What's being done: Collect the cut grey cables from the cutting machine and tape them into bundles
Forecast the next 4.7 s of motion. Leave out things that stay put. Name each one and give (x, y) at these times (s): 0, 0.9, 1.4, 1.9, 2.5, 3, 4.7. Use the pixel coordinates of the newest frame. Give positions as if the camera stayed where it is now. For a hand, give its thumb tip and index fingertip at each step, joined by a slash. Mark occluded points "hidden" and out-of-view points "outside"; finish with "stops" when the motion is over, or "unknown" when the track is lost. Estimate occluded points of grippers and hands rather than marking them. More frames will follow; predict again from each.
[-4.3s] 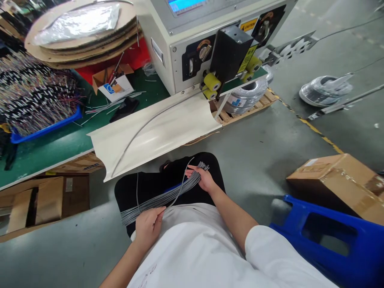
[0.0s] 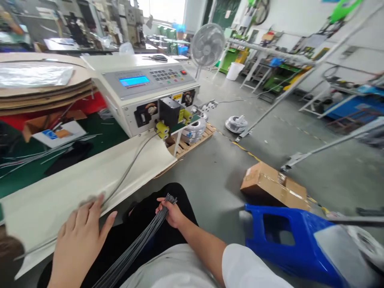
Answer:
bundle of cut grey cables: (138, 244) (131, 252) (131, 252) (134, 247) (125, 262) (135, 250) (132, 251)
grey cable: hidden (144, 141) (144, 141) (144, 141) (144, 141) (108, 199) hidden

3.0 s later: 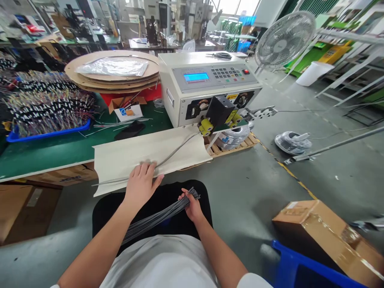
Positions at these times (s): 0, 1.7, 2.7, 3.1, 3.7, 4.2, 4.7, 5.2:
grey cable: hidden (129, 163) (136, 179) (116, 227) (118, 250) hidden hidden hidden
grey cable: hidden hidden hidden hidden (146, 161) (146, 161) (146, 161) (136, 162)
left hand: (161, 176)/(156, 164) (115, 234)/(116, 233) (140, 186)/(141, 170) (116, 228)/(124, 220) (116, 250)/(123, 243) (123, 231)/(128, 220) (149, 180)/(150, 165) (145, 176)/(141, 159)

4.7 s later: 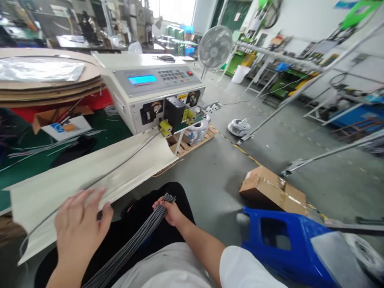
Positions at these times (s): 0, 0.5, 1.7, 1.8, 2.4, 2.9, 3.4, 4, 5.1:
bundle of cut grey cables: (133, 243) (130, 246) (130, 244) (131, 243) (131, 242) (129, 246) (132, 243) (124, 250) (131, 242)
grey cable: (90, 186) (81, 191) (94, 285) (92, 287) outside hidden hidden hidden hidden
grey cable: hidden hidden hidden (97, 182) (97, 182) (97, 182) (97, 182) (97, 208) (92, 281)
left hand: (110, 205)/(106, 188) (104, 201)/(93, 183) outside/(107, 277) outside/(108, 278) outside/(79, 278) outside (119, 194)/(111, 174) (99, 213)/(98, 202) (112, 265)/(117, 251)

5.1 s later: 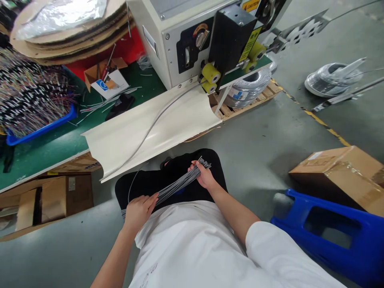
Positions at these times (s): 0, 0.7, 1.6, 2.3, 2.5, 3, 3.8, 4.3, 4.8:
grey cable: (148, 134) (148, 134) (141, 154) (141, 211) (141, 210) (137, 211) hidden hidden hidden
grey cable: hidden hidden hidden (131, 140) (131, 140) (131, 140) (131, 140) (139, 153) (141, 209)
left hand: (155, 201)/(158, 193) (129, 213)/(132, 202) (146, 165)/(144, 151) (150, 215)/(155, 207) (149, 215)/(154, 205) (145, 212)/(148, 199) unknown

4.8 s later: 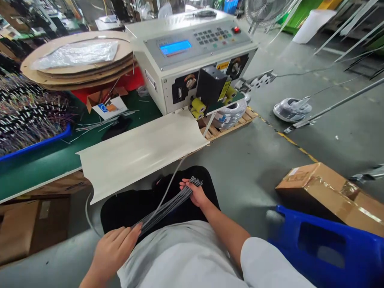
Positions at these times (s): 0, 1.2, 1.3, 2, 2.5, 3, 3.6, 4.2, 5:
bundle of cut grey cables: (163, 211) (158, 214) (163, 207) (172, 205) (157, 217) (158, 214) (159, 213) (158, 211) (168, 208)
grey cable: hidden (139, 167) (139, 167) (132, 172) (121, 206) (125, 245) (119, 245) hidden hidden
grey cable: hidden hidden hidden hidden hidden hidden (148, 138) (148, 138) (137, 163)

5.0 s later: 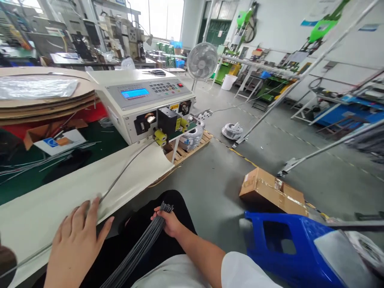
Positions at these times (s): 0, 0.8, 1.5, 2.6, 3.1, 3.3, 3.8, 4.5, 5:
bundle of cut grey cables: (137, 252) (124, 264) (124, 264) (130, 256) (145, 241) (128, 260) (125, 261) (121, 263) (121, 264)
grey cable: (96, 202) outside outside hidden hidden hidden hidden hidden hidden
grey cable: hidden hidden (109, 177) (109, 177) (98, 203) (89, 229) outside outside outside
left hand: (112, 222)/(102, 199) outside outside (82, 287)/(99, 259) (109, 216)/(98, 196) (87, 238)/(89, 224) outside outside/(99, 284) outside/(110, 285)
right hand: (158, 212)/(156, 210) (157, 210)/(155, 208) (156, 211)/(155, 209) (158, 209)/(156, 208) (159, 210)/(157, 208) (158, 210)/(156, 207) (157, 212)/(154, 208) (155, 221)/(153, 206) (155, 212)/(153, 206)

